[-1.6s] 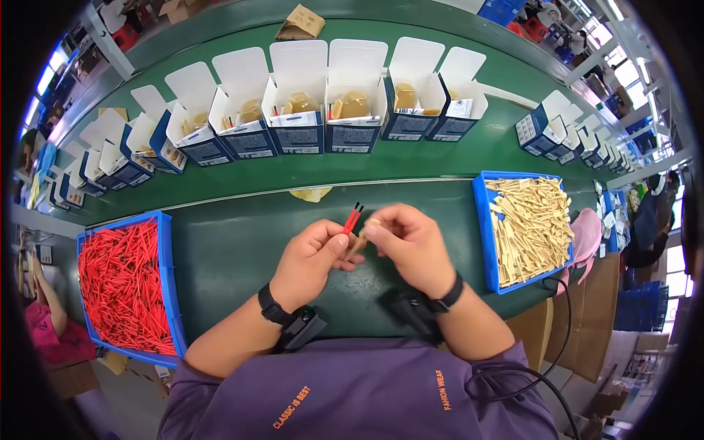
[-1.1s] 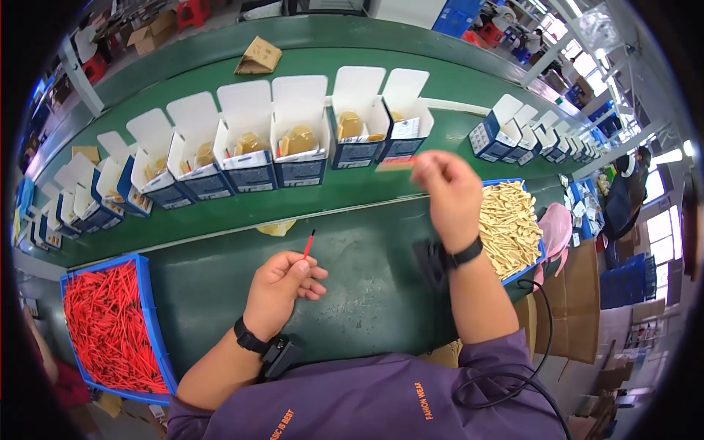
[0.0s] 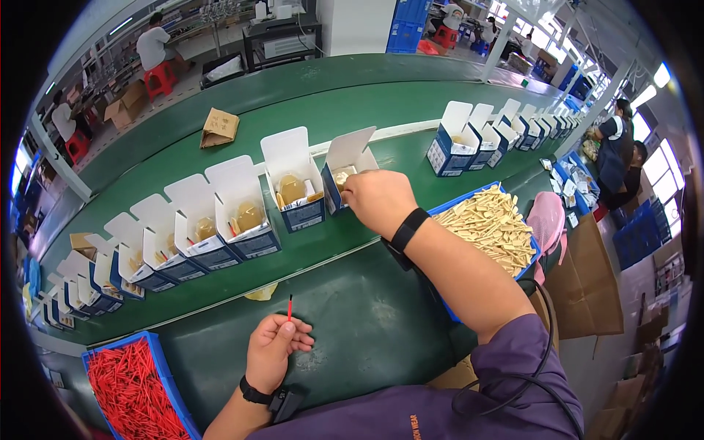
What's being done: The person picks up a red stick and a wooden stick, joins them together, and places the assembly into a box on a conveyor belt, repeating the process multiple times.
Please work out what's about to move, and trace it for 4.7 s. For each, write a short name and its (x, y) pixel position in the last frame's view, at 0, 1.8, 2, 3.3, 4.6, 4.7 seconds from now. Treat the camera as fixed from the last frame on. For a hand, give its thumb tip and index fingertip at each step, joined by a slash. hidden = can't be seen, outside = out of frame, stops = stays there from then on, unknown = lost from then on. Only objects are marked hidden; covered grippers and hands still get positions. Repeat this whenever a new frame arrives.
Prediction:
red stick with black tip: (289, 309) (311, 292) (316, 289) (482, 145) hidden hidden
flat wooden stick: hidden (441, 205) (455, 203) (478, 150) hidden hidden
open blue and white box: (350, 178) (225, 222) stops
left hand: (288, 321)/(296, 323) (310, 303)/(317, 301) (314, 301)/(320, 300) (350, 315)/(357, 308) (339, 342)/(343, 331) (350, 369)/(357, 356)
right hand: (346, 192)/(355, 192) (463, 209)/(459, 201) (470, 206)/(467, 201) (488, 145)/(485, 147) (498, 277)/(502, 258) (522, 310)/(526, 292)

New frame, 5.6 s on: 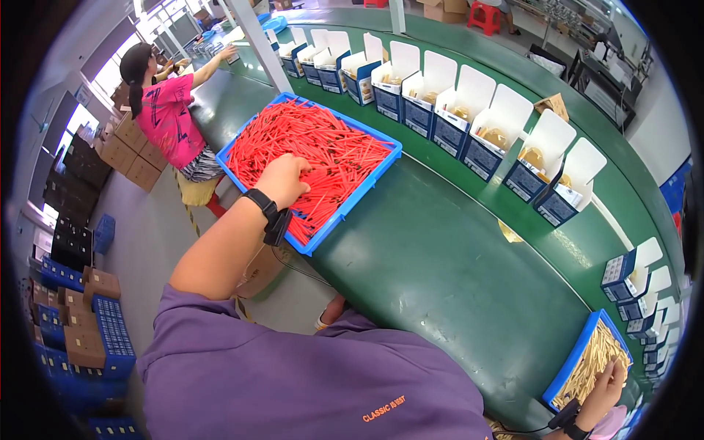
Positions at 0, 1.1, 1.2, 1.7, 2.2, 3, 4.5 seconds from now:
bunch of red sticks: hidden (569, 232) (596, 280) (575, 299) (570, 274) (577, 290) (574, 291)
red stick with black tip: hidden (594, 205) (615, 267) (588, 292) (581, 268) (588, 280) hidden
flat wooden stick: hidden (568, 325) (573, 320) (591, 301) (583, 275) (591, 285) hidden
left hand: (301, 187)/(301, 169) (579, 195)/(574, 203) (604, 251)/(599, 260) (581, 277)/(580, 285) (572, 259)/(571, 266) (581, 275)/(578, 283) (578, 276)/(577, 282)
right hand: (611, 361)/(614, 355) (567, 335)/(567, 325) (570, 332)/(571, 321) (591, 296)/(591, 285) (579, 273)/(575, 267) (595, 278)/(591, 275) (644, 301)/(645, 298)

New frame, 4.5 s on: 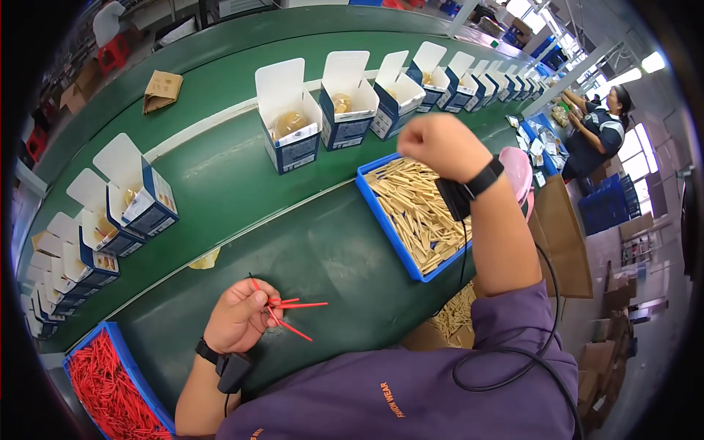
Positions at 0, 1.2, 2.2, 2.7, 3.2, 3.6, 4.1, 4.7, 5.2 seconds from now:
bunch of red sticks: (279, 307) (236, 311) (239, 324) (248, 336) (227, 326) (231, 317) (254, 301) (253, 313) (269, 302)
flat wooden stick: hidden (243, 303) (253, 307) (232, 315) (263, 291) (265, 292) (260, 317) (347, 112) hidden
left hand: (261, 290)/(270, 292) (231, 307)/(240, 300) (225, 306)/(243, 299) (249, 315)/(260, 318) (217, 298)/(231, 305) (224, 291)/(238, 297) (255, 300)/(268, 308) (244, 269)/(257, 283) (255, 262)/(265, 267)
right hand: (402, 143)/(401, 134) (240, 320)/(234, 300) (256, 280)/(248, 290) (237, 296)/(230, 288) (269, 290)/(260, 280) (263, 287)/(257, 279) (261, 284)/(258, 285) (354, 108)/(356, 104) (362, 112)/(362, 112)

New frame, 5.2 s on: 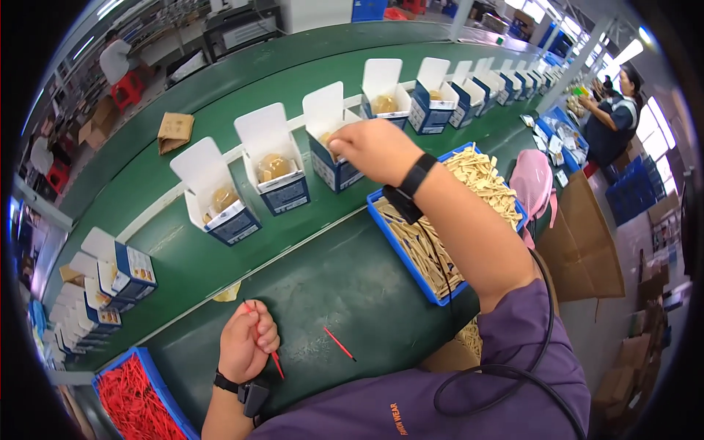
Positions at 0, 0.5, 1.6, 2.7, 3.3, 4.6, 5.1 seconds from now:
bunch of red sticks: (265, 339) (254, 341) (264, 340) (282, 342) (285, 337) (249, 353) (229, 372)
red stick with black tip: (340, 343) (340, 343) (287, 294) (311, 295) (356, 124) hidden hidden
red stick with black tip: hidden hidden hidden hidden hidden (256, 336) (233, 353)
left hand: (251, 303)/(260, 308) (245, 322)/(253, 317) (265, 319)/(272, 320) (289, 330)/(299, 333) (274, 308)/(285, 314) (243, 342)/(253, 334) (224, 362)/(236, 353)
right hand: (339, 149)/(342, 148) (319, 354)/(330, 346) (400, 229)/(405, 223) (294, 309)/(293, 304) (356, 112)/(362, 111) (391, 243)/(397, 238) (374, 252)/(382, 252)

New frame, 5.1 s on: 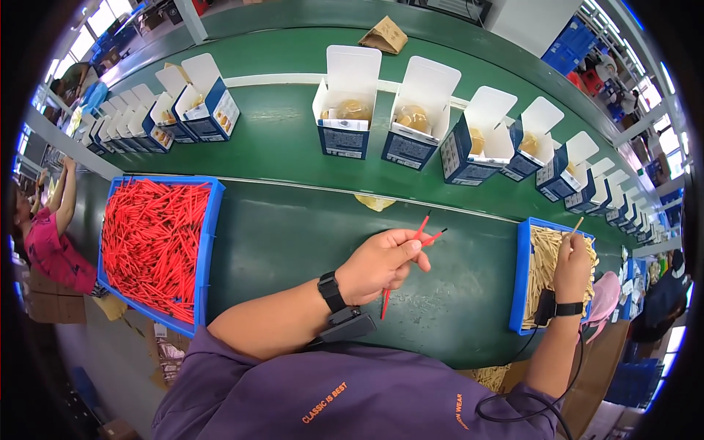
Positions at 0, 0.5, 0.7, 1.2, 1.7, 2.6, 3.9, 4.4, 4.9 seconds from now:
bunch of red sticks: (405, 255) (446, 246) (453, 245) (460, 245) (468, 244) (479, 246) (463, 245) (462, 254) (465, 271)
red stick with black tip: (432, 239) (462, 248) (466, 243) (596, 156) hidden hidden hidden hidden hidden
flat wooden stick: (576, 227) (459, 257) (469, 247) (594, 159) hidden hidden hidden hidden hidden
open blue and white box: (563, 176) (563, 176) (563, 176) (563, 176) (563, 176) (537, 155) (551, 156) stops
left hand: (416, 242)/(429, 241) (449, 244)/(452, 244) (458, 248)/(461, 250) (469, 229)/(475, 235) (476, 226)/(481, 232) (487, 226)/(491, 232) (469, 230)/(475, 233) (473, 247)/(475, 251) (479, 255)/(482, 259)
right hand: (565, 237)/(563, 241) (472, 257)/(472, 257) (475, 241)/(472, 245) (605, 160)/(602, 161) (580, 159)/(578, 164) (582, 165)/(580, 172) (565, 237)/(567, 239) (517, 235)/(516, 233) (508, 235)/(503, 233)

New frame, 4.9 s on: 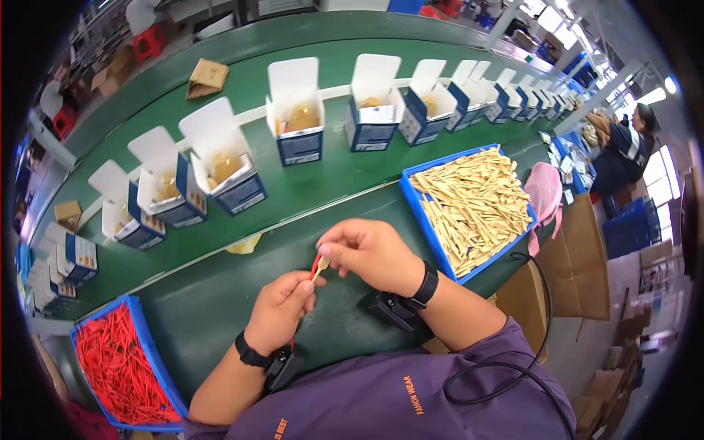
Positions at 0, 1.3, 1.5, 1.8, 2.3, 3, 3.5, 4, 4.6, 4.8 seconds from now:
bunch of red sticks: (303, 308) (308, 297) (310, 297) (308, 294) (321, 291) (351, 293) (316, 290) (311, 295) (331, 291) (324, 308)
red stick with black tip: (316, 265) (426, 107) hidden hidden hidden hidden hidden hidden hidden hidden
flat wooden stick: hidden hidden hidden hidden hidden hidden hidden (436, 158) (332, 285) (320, 300)
open blue and white box: (426, 112) (426, 112) (426, 112) (426, 112) (434, 107) (438, 106) (406, 114) stops
left hand: (308, 285)/(321, 284) (287, 240)/(303, 238) (288, 239)/(304, 237) (288, 238)/(303, 236) (297, 232)/(314, 229) (323, 238)/(337, 224) (284, 260)/(289, 233) (280, 257)/(284, 234) (287, 244)/(289, 234) (269, 255)/(269, 247)
right hand: (323, 251)/(321, 250) (429, 100)/(433, 105) (424, 97)/(428, 102) (424, 104)/(428, 108) (439, 106)/(441, 110) (429, 112)/(427, 113) (441, 182)/(447, 180) (432, 168)/(438, 168) (318, 279)/(327, 277) (307, 294)/(317, 292)

